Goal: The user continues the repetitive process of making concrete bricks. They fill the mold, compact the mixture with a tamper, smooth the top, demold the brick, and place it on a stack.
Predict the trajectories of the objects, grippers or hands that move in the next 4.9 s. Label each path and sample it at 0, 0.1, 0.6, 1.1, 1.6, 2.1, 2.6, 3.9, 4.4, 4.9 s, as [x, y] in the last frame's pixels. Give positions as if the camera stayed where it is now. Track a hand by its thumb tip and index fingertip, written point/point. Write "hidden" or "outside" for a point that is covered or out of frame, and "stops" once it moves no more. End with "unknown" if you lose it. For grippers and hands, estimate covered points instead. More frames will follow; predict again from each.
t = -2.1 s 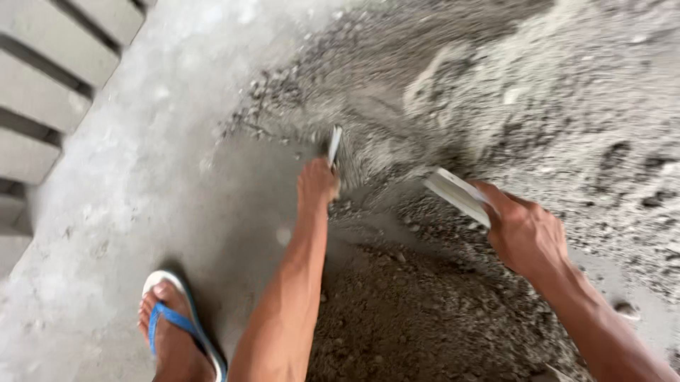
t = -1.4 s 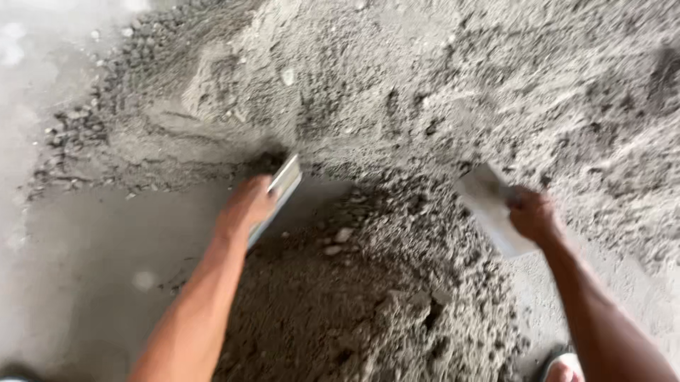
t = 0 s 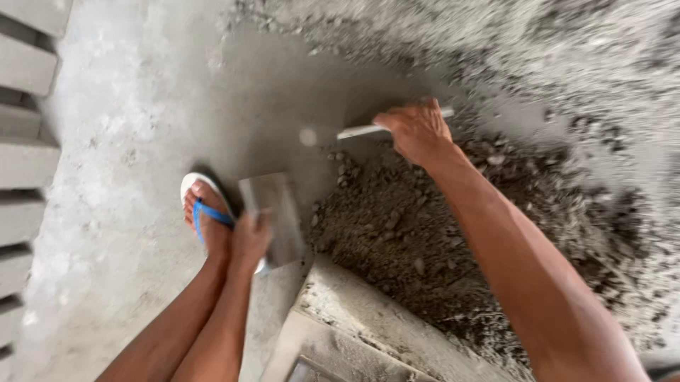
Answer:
metal scraper plate: [272, 219] [313, 209] [490, 215] [496, 284] [486, 276] stops
metal scraper plate: [391, 125] [407, 139] [567, 253] [619, 356] [622, 342] stops
left hand: [267, 220]/[264, 222] [313, 213]/[311, 210] [509, 288]/[504, 269] outside outside outside outside outside outside outside
right hand: [384, 136]/[384, 130] [409, 147]/[403, 149] [625, 333]/[609, 300] outside outside outside outside outside outside outside

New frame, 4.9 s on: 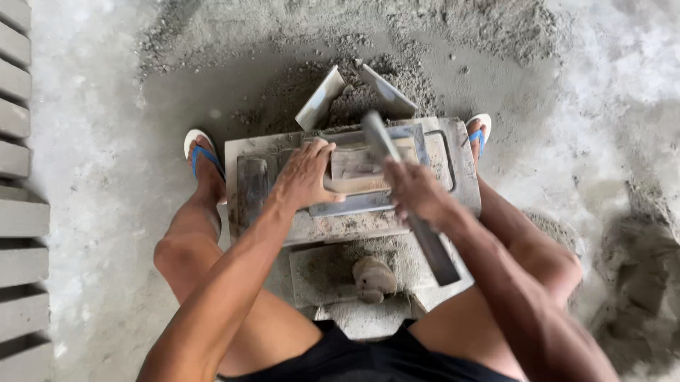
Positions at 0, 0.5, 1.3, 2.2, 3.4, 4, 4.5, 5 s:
wooden press block with handle: [359, 170] [349, 168] [362, 167] [377, 155] [187, 362] hidden hidden hidden
steel tamper rod: [410, 198] [419, 193] [395, 210] [450, 183] [444, 173] stops
left hand: [343, 207]/[334, 153] [343, 204]/[337, 153] [343, 206]/[335, 155] [398, 187]/[381, 153] [230, 350]/[209, 341] [312, 158]/[304, 135] [338, 202]/[331, 173] [597, 161]/[581, 150]
right hand: [389, 176]/[385, 177] [408, 149]/[393, 180] [391, 181]/[379, 211] [479, 182]/[471, 194] [200, 325]/[194, 327] [395, 183]/[403, 167] [344, 165]/[353, 136] [632, 238]/[644, 238]

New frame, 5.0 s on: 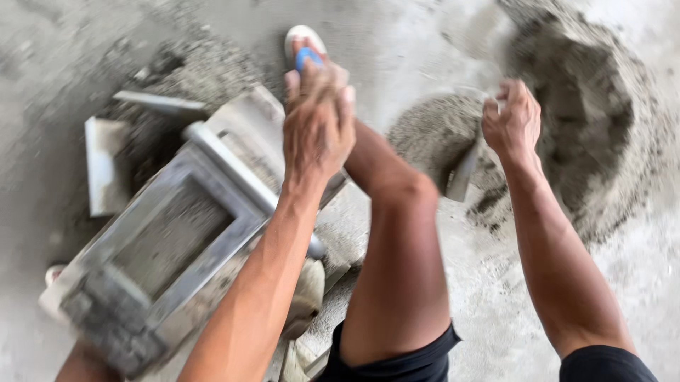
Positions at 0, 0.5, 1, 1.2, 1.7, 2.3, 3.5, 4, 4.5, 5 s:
flat rectangular steel trowel blade: [463, 172] [522, 181] [487, 184] [482, 209] [476, 181] [509, 102] [131, 289] [204, 182] [200, 177] [122, 245]
left hand: [355, 94]/[344, 80] [581, 126]/[548, 136] [576, 120]/[543, 135] [557, 114]/[527, 136] [549, 98]/[519, 122] [417, 97]/[414, 89] [4, 354]/[6, 311] [96, 285]/[74, 262] [78, 292]/[63, 262] outside
right hand: [492, 107]/[502, 99] [546, 192]/[544, 186] [499, 188]/[500, 188] [493, 219]/[497, 220] [471, 184]/[477, 184] [493, 136]/[509, 128] [128, 305]/[131, 257] [214, 202]/[228, 176] [210, 184]/[218, 157] [114, 266]/[155, 248]

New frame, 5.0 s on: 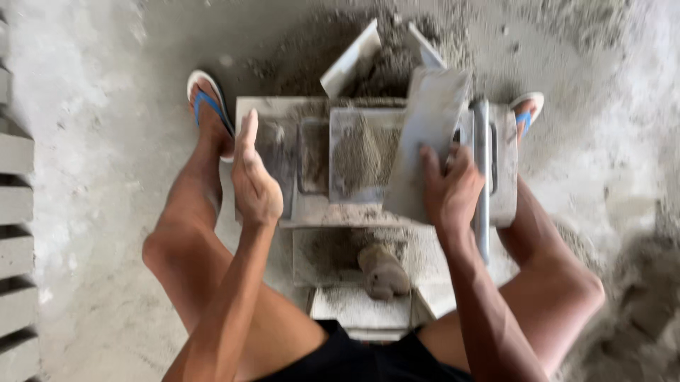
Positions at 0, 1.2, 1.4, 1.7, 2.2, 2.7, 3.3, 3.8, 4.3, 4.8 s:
flat rectangular steel trowel blade: [427, 145] [481, 126] [485, 166] outside [501, 309] [576, 315] [566, 245] [453, 168] [364, 177] [469, 158]
left hand: [245, 158]/[252, 119] [377, 149]/[377, 120] [381, 149]/[383, 120] [586, 171]/[603, 156] outside/[663, 295] outside [462, 140]/[471, 122] [366, 154]/[368, 123] [310, 150]/[311, 116] [376, 150]/[374, 120]
right hand: [423, 155]/[441, 166] [478, 144]/[494, 142] [471, 182]/[493, 196] outside [505, 318]/[503, 323] [580, 322]/[575, 325] [564, 252]/[567, 237] [459, 175]/[472, 165] [370, 185]/[392, 160] [472, 160]/[507, 125]

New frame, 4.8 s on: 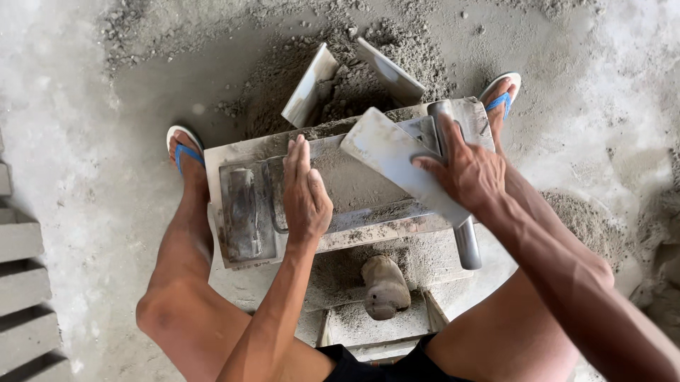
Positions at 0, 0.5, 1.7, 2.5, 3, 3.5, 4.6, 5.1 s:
flat rectangular steel trowel blade: [406, 167] [419, 114] [431, 186] [553, 157] outside [630, 252] stops
dark metal press plate with handle: [248, 211] [248, 211] [248, 211] [248, 211] [248, 211] [248, 211] [277, 198] [371, 180]
left hand: [313, 178]/[308, 146] [310, 176]/[306, 145] [317, 184]/[312, 155] [416, 161]/[431, 150] outside/[676, 228] [531, 173]/[536, 168] [294, 199]/[260, 185] [403, 201]/[384, 173]
right hand: [416, 165]/[446, 120] [434, 122]/[448, 114] [431, 198]/[460, 215] [566, 186]/[578, 190] outside [622, 200]/[619, 189] [464, 192]/[467, 195] [481, 186]/[473, 188]

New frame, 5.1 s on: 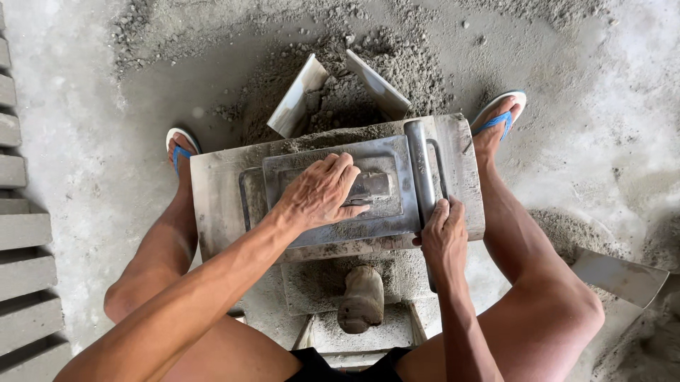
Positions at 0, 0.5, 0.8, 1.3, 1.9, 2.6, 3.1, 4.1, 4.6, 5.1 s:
steel tamper rod: [426, 202] [430, 212] [441, 230] [350, 238] [371, 209] [363, 244] [343, 251] [361, 249] [363, 239] [356, 250]
dark metal press plate with handle: [345, 191] [345, 187] [342, 190] [330, 189] [336, 196] [336, 192] [337, 194] [341, 188] [339, 192] [334, 195]
left hand: [366, 216]/[350, 187] [376, 212]/[362, 164] [378, 215]/[357, 168] [320, 233]/[298, 177] [323, 242]/[305, 181] [322, 238]/[304, 180] [313, 234]/[301, 181] [318, 235]/[302, 183] [319, 238]/[300, 185] [313, 244]/[294, 187]
right hand: [445, 205]/[442, 205] [433, 229]/[445, 209] [428, 226]/[445, 201] [315, 212]/[322, 238] [352, 239]/[356, 229] [341, 226]/[344, 250] [321, 232]/[326, 258] [331, 242]/[349, 260] [343, 225]/[346, 249] [326, 245]/[347, 265]

